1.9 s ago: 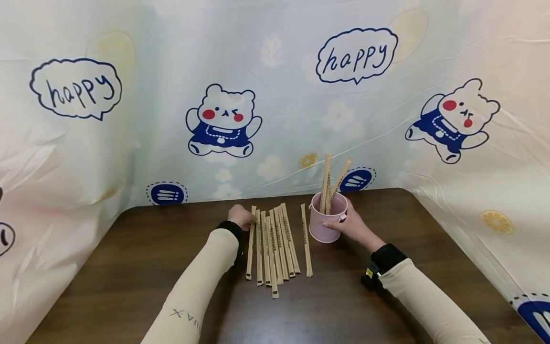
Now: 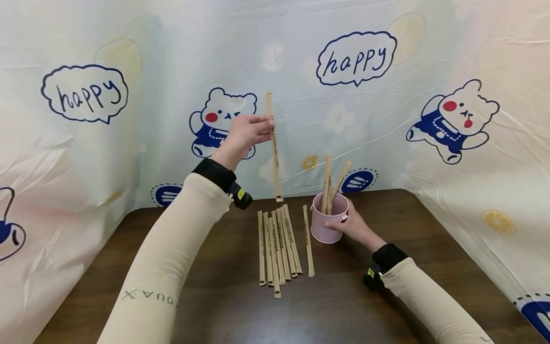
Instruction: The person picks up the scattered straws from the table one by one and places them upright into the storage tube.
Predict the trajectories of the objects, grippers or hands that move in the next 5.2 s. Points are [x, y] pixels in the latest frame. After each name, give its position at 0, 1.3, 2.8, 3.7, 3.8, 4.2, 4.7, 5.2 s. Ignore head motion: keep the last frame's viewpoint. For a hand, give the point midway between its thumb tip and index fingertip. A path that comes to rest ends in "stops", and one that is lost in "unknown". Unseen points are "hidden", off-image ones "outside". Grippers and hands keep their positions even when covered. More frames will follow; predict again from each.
paper-wrapped straw: [274, 148] [329, 184] hidden hidden hidden hidden hidden hidden
paper-wrapped straw: [261, 248] [261, 248] [261, 248] [261, 248] [261, 248] [270, 241] [262, 244] [263, 247]
left hand: [266, 121] [326, 174] [254, 173] [252, 219] [253, 221] stops

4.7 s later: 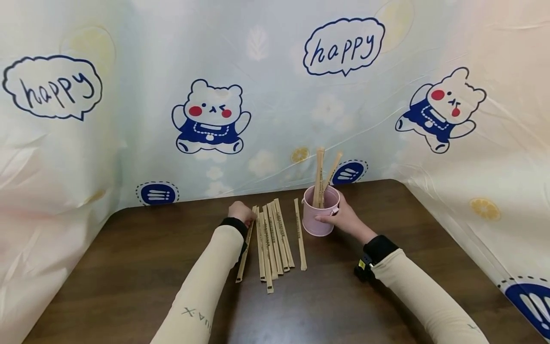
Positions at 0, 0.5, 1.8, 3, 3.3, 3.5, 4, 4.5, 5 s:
paper-wrapped straw: [247, 246] [247, 249] [256, 207] [325, 176] [321, 184] [315, 184] [321, 183] hidden hidden
left hand: [245, 218] [245, 219] [245, 168] [318, 156] [318, 170] [314, 171] [312, 177] [283, 166] [261, 187]

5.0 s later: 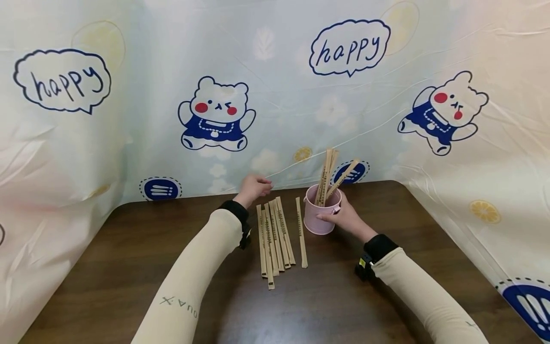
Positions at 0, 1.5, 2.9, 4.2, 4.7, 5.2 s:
paper-wrapped straw: [261, 242] [259, 239] [256, 226] [323, 155] [334, 169] [334, 177]
left hand: [264, 184] [251, 216] [248, 195] [309, 130] [320, 149] [321, 174]

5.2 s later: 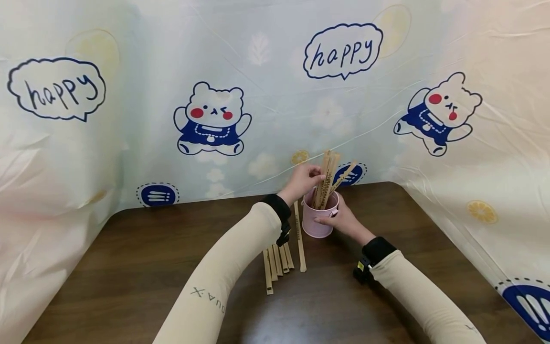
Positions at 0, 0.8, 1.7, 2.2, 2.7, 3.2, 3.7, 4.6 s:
paper-wrapped straw: [267, 268] [267, 268] [267, 268] [263, 255] [256, 254] [254, 255] [252, 246] [285, 144]
left hand: [318, 177] [300, 172] [251, 209] [253, 227] [253, 225] [251, 222] [247, 214] [278, 116]

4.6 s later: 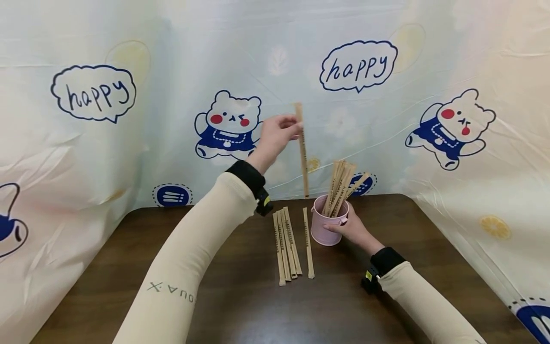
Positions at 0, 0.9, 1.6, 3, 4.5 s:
paper-wrapped straw: [302, 151] [333, 190] [324, 193] stops
left hand: [295, 125] [328, 175] [323, 173] [267, 216] [266, 224]

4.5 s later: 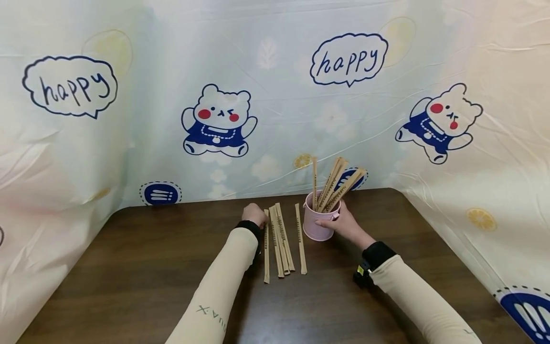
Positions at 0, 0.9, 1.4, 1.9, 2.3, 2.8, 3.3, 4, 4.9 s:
paper-wrapped straw: [266, 247] [265, 243] [264, 226] [272, 195] [295, 165] [319, 169] [319, 182] [319, 186] [315, 186]
left hand: [258, 221] [255, 217] [255, 202] [264, 167] [286, 142] [309, 148] [311, 166] [311, 180] [281, 171]

